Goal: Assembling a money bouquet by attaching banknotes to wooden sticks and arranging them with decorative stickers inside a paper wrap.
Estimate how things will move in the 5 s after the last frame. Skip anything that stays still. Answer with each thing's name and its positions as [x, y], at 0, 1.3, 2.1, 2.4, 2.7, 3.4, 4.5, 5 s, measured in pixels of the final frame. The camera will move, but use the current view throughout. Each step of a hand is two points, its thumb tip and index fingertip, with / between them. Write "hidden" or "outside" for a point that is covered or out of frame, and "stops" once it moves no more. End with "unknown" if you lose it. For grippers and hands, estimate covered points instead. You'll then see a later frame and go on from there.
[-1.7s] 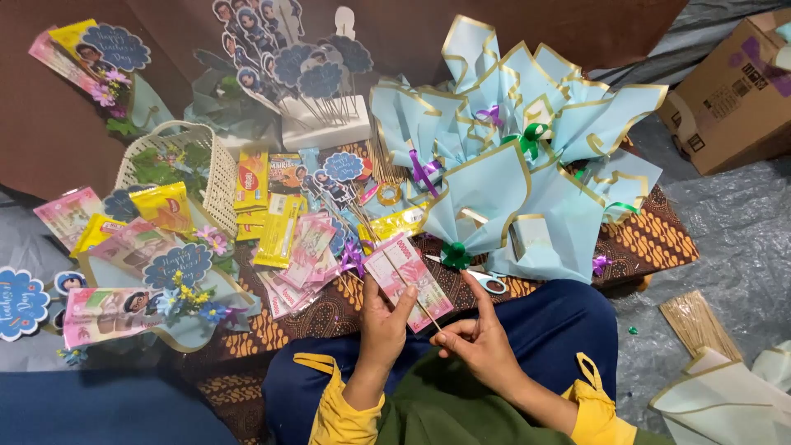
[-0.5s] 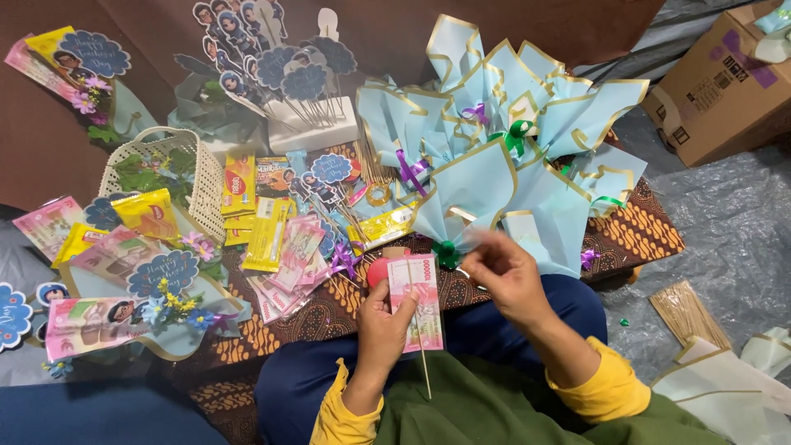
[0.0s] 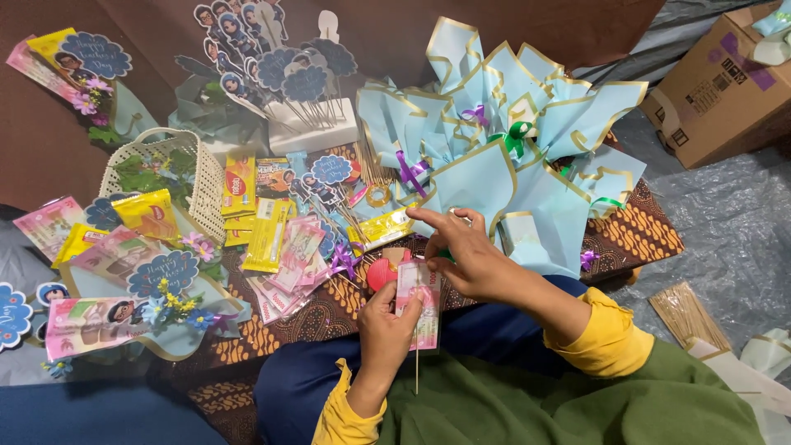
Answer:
pink banknote on a wooden stick: [419, 305] [414, 302] [406, 286] [387, 282] [354, 277] [369, 283] [373, 313] [360, 304]
red tape dispenser: [382, 273] [382, 273] [382, 273] [382, 273] [382, 273] [384, 254] [381, 287] [368, 277]
left hand: [416, 299]/[413, 296] [410, 294]/[406, 291] [408, 295]/[405, 282] [388, 295]/[385, 290] [364, 288]/[357, 286] [378, 292]/[369, 284] [381, 315]/[381, 310] [363, 306]/[365, 300]
right hand: [443, 265]/[414, 212] [415, 267]/[422, 264] [403, 259]/[413, 258] [381, 253]/[390, 253] [387, 241]/[386, 222] [395, 278]/[401, 265] [407, 299]/[413, 303] [404, 299]/[409, 298]

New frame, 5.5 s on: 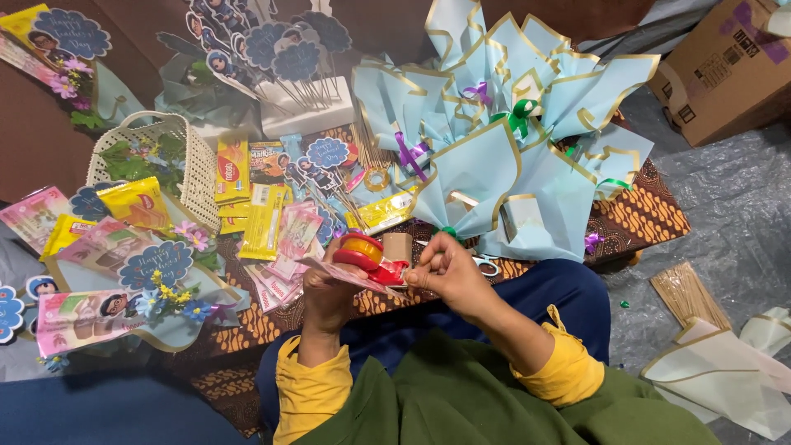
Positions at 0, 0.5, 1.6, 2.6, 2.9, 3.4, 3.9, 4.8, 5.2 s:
pink banknote on a wooden stick: [346, 274] [354, 252] [371, 248] [392, 233] [403, 230] [407, 230] [409, 229] [405, 232] [391, 233]
red tape dispenser: [367, 258] [365, 242] hidden [358, 254] stops
left hand: [378, 277]/[369, 277] [356, 252]/[353, 256] [379, 253]/[376, 248] [405, 281]/[393, 262] [403, 278]/[395, 262] [406, 281]/[401, 267] [406, 278]/[402, 265] [403, 272]/[396, 264] [396, 266]/[396, 275]
right hand: [408, 275]/[422, 258] [404, 269]/[398, 247] [402, 267]/[405, 256] [434, 246]/[432, 235] [437, 250]/[440, 213] [412, 262]/[407, 225] [410, 258]/[422, 229] [399, 263]/[406, 259] [397, 270]/[410, 275]

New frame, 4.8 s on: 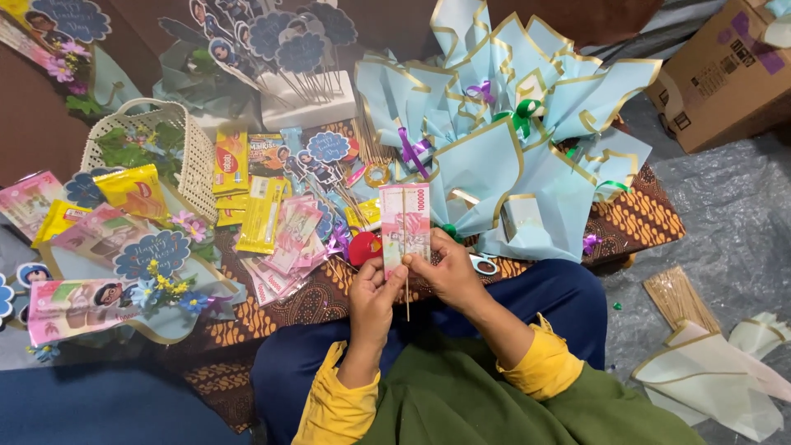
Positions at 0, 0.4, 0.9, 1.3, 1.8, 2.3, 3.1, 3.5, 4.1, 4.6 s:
pink banknote on a wooden stick: [405, 230] [392, 230] [397, 238] [390, 231] [384, 239] [384, 242] [358, 235] [362, 234] [382, 234] [324, 233]
left hand: [403, 270]/[395, 262] [396, 263]/[395, 272] [402, 270]/[401, 273] [398, 263]/[399, 272] [400, 269]/[400, 270] [398, 274]/[393, 271] [371, 260]/[377, 269] [391, 262]/[383, 262] [399, 266]/[395, 262] [344, 260]/[340, 253]
right hand: [399, 260]/[406, 257] [397, 267]/[410, 273] [402, 268]/[404, 268] [398, 260]/[404, 264] [403, 270]/[413, 270] [403, 269]/[413, 271] [410, 275]/[408, 282] [404, 284]/[404, 279] [406, 268]/[416, 264] [410, 256]/[416, 241]

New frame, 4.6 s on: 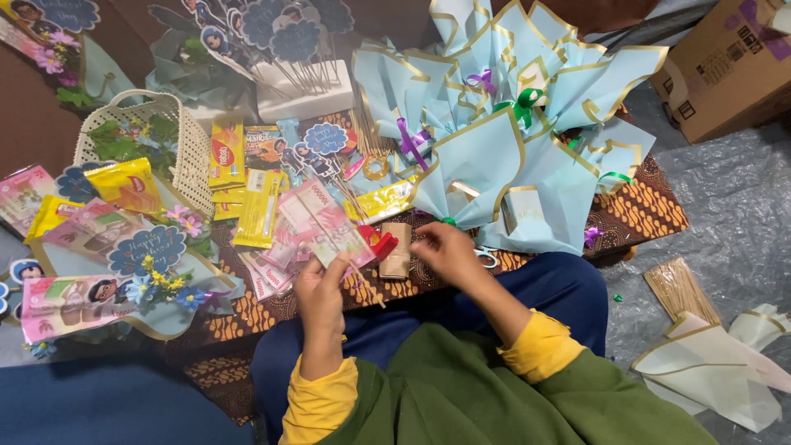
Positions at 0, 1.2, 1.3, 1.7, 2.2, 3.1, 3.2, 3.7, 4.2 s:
pink banknote on a wooden stick: [325, 226] [369, 296] [368, 297] [349, 286] [342, 234] [364, 223] [356, 221] [394, 230] [405, 228]
red tape dispenser: [374, 244] [372, 272] [372, 277] [364, 273] [376, 248] [374, 255] stops
left hand: [345, 254]/[341, 247] [379, 307]/[369, 295] [381, 307]/[374, 294] [372, 296]/[366, 292] [365, 252]/[361, 251] [377, 246]/[372, 241] [368, 246]/[362, 241] [393, 268]/[387, 252] [398, 270]/[367, 233]
right hand: [411, 250]/[417, 235] [393, 284]/[389, 285] [396, 286]/[395, 290] [401, 292]/[403, 296] [403, 271]/[406, 270] [415, 246]/[423, 227] [421, 241]/[421, 236] [404, 252]/[400, 244] [406, 259]/[404, 213]

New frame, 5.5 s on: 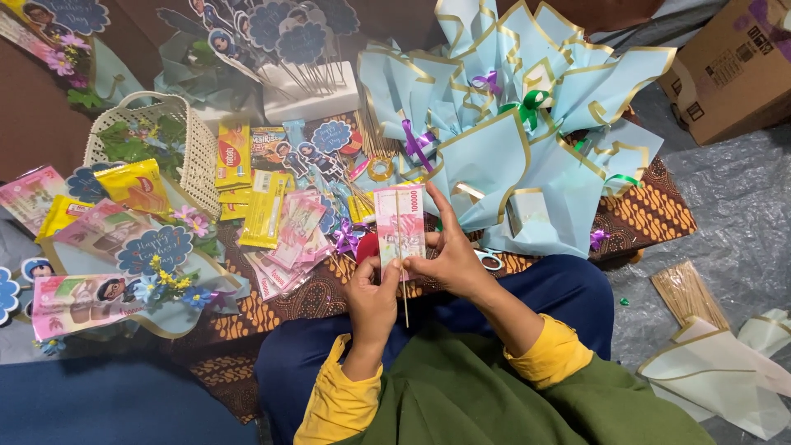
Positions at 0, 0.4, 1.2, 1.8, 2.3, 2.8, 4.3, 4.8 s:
pink banknote on a wooden stick: [400, 231] [391, 230] [350, 230] [356, 238] [358, 250] [403, 218] stops
pink banknote in a clear sleeve: hidden hidden hidden hidden hidden [300, 220] [265, 208] [301, 227]
left hand: [397, 262]/[398, 268] [403, 260]/[401, 265] [365, 247]/[367, 251] [300, 246]/[316, 230] [334, 232]/[326, 237] [305, 234]/[293, 226] [258, 223]/[258, 216] [292, 244]/[287, 227]
right hand: [403, 264]/[430, 183] [407, 265]/[422, 192] [394, 293]/[392, 299] [414, 288]/[413, 290] [417, 294]/[422, 296] [441, 270]/[441, 273] [377, 154]/[385, 146] [403, 211]/[406, 214]

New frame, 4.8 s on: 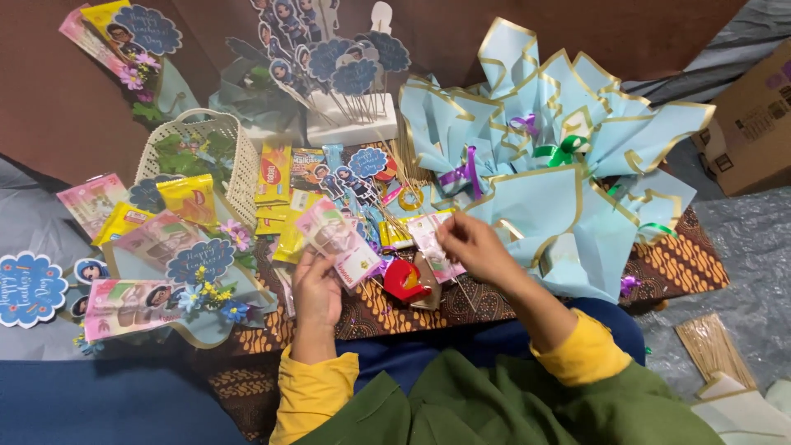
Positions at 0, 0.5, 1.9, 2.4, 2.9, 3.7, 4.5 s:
pink banknote in a clear sleeve: [337, 242] [365, 275] [419, 298] [387, 271] [374, 270] [384, 273] [390, 272]
thin wooden stick: hidden [443, 312] [443, 263] [464, 269] [486, 277] [468, 357] hidden
left hand: [327, 258]/[324, 241] [358, 288]/[354, 275] [402, 283]/[369, 249] [381, 278]/[376, 278] [369, 276]/[361, 275] [379, 279]/[372, 275] [391, 277]/[381, 274]
right hand: [439, 235]/[441, 238] [469, 307]/[476, 300] [458, 284]/[461, 278] [462, 293]/[460, 289] [502, 280]/[497, 274] [463, 343]/[456, 332] [487, 302]/[473, 277]

